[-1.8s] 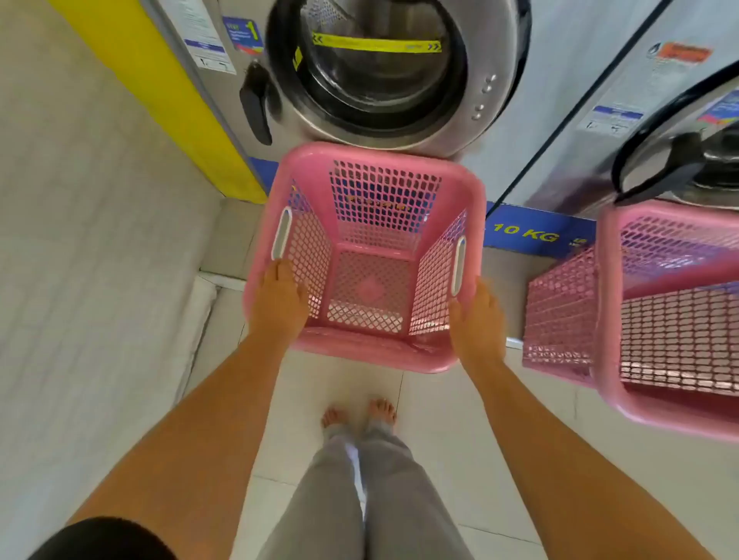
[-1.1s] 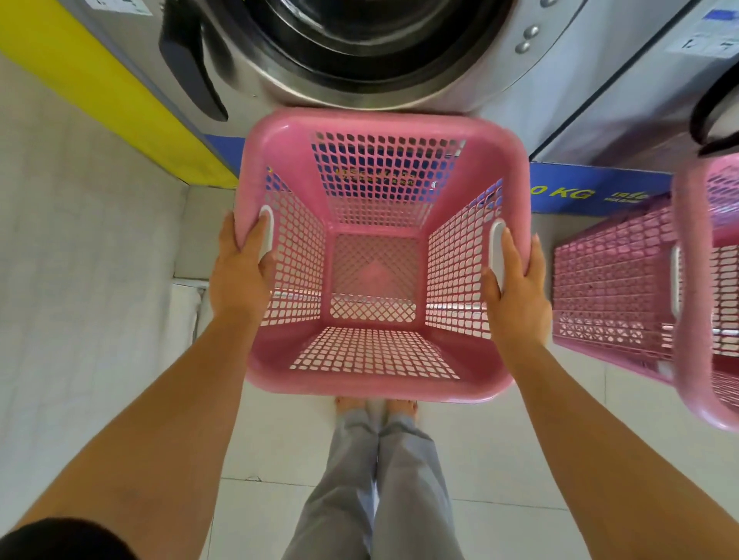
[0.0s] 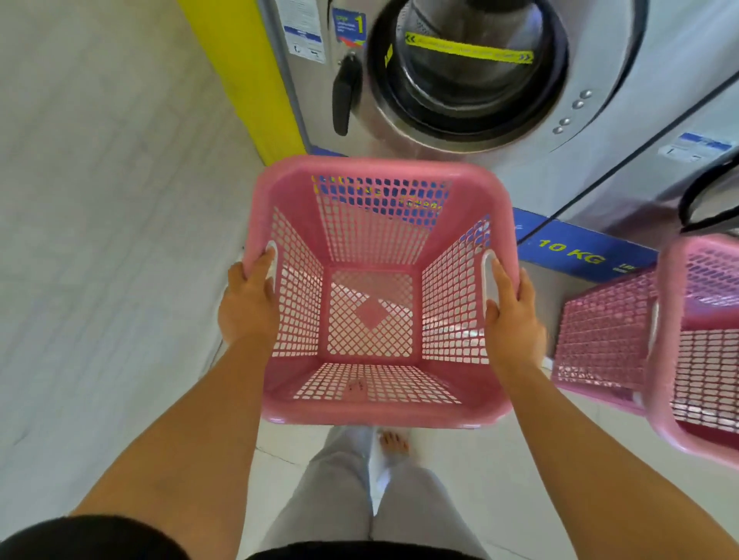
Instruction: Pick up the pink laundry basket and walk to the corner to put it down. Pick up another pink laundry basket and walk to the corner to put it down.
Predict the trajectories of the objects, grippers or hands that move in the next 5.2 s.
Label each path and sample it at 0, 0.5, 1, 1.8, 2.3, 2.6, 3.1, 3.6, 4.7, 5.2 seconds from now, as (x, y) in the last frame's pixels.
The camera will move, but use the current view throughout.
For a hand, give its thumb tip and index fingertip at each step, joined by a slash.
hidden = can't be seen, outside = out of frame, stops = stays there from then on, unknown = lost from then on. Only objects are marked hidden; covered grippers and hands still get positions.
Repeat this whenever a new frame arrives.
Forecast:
pink laundry basket: (379, 294) (309, 393) (209, 548) (201, 511) (197, 486) (202, 481) (186, 474) stops
left hand: (267, 280)/(268, 247) (147, 501)/(132, 461) outside outside outside outside outside outside outside/(680, 546) outside
right hand: (491, 308)/(495, 260) (419, 381)/(397, 333) (252, 546)/(203, 524) (184, 498)/(150, 487) (178, 466)/(146, 461) (177, 468)/(145, 460) (170, 534)/(155, 501) outside outside outside

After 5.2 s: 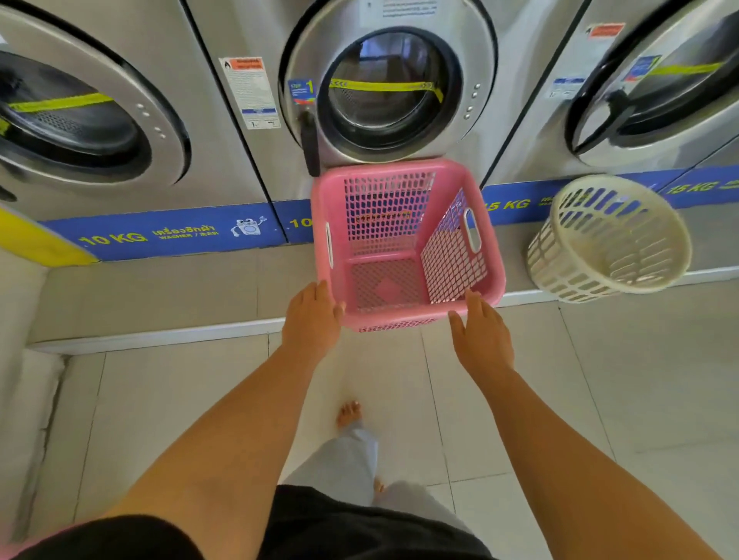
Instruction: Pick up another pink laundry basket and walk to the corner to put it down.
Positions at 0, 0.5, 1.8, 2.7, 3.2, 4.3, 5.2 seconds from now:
pink laundry basket: (402, 245) (402, 245) (393, 281) (202, 386) outside outside outside
left hand: (338, 303)/(322, 284) (356, 259)/(337, 244) (328, 271)/(320, 237) outside outside outside outside
right hand: (455, 313)/(469, 294) (476, 254)/(486, 235) (476, 237)/(469, 215) (259, 295)/(217, 274) outside outside outside

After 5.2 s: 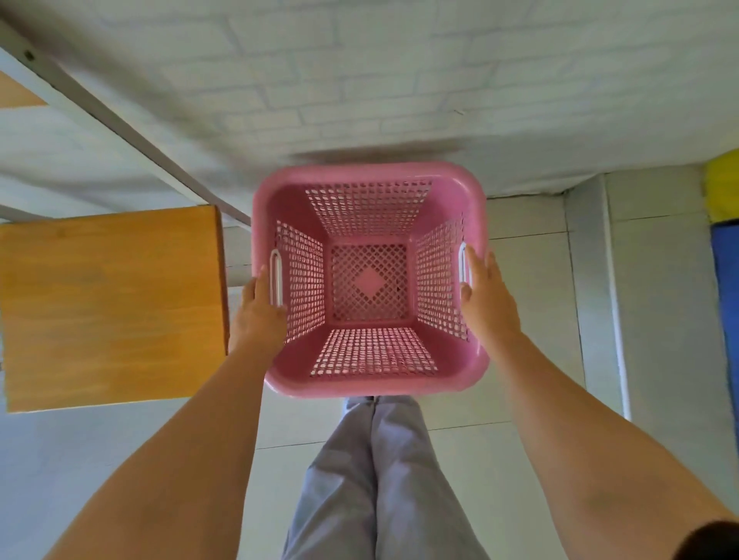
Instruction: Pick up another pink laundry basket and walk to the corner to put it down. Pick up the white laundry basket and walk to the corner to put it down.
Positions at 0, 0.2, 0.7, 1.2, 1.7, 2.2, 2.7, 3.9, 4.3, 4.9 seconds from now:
left hand: (277, 307)/(265, 267) (304, 300)/(279, 269) (357, 338)/(343, 294) (520, 505)/(525, 445) outside outside outside outside outside outside
right hand: (467, 283)/(470, 242) (459, 285)/(476, 249) (519, 370)/(540, 335) outside outside outside outside outside outside outside

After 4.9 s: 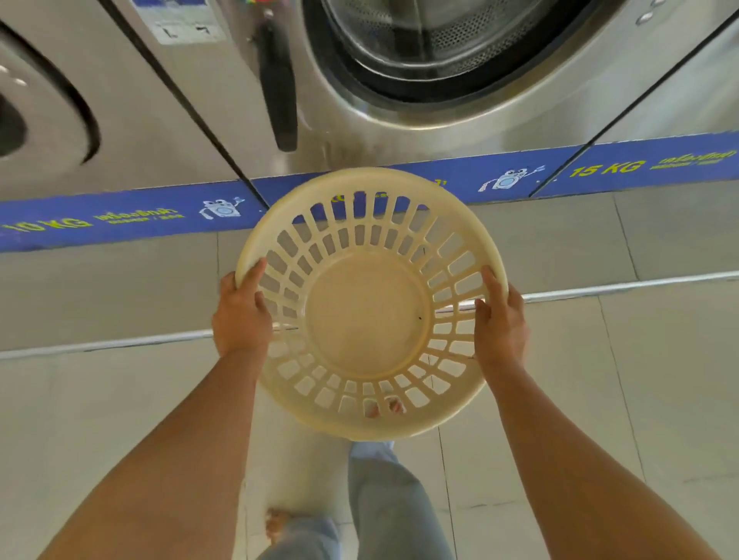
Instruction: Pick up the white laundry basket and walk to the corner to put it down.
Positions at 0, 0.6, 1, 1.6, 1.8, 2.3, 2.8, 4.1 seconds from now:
round white laundry basket: (369, 306) (54, 535) outside outside outside outside outside outside
left hand: (256, 295)/(258, 261) outside outside outside outside outside outside outside
right hand: (482, 301)/(491, 268) (208, 465)/(190, 405) outside outside outside outside outside outside

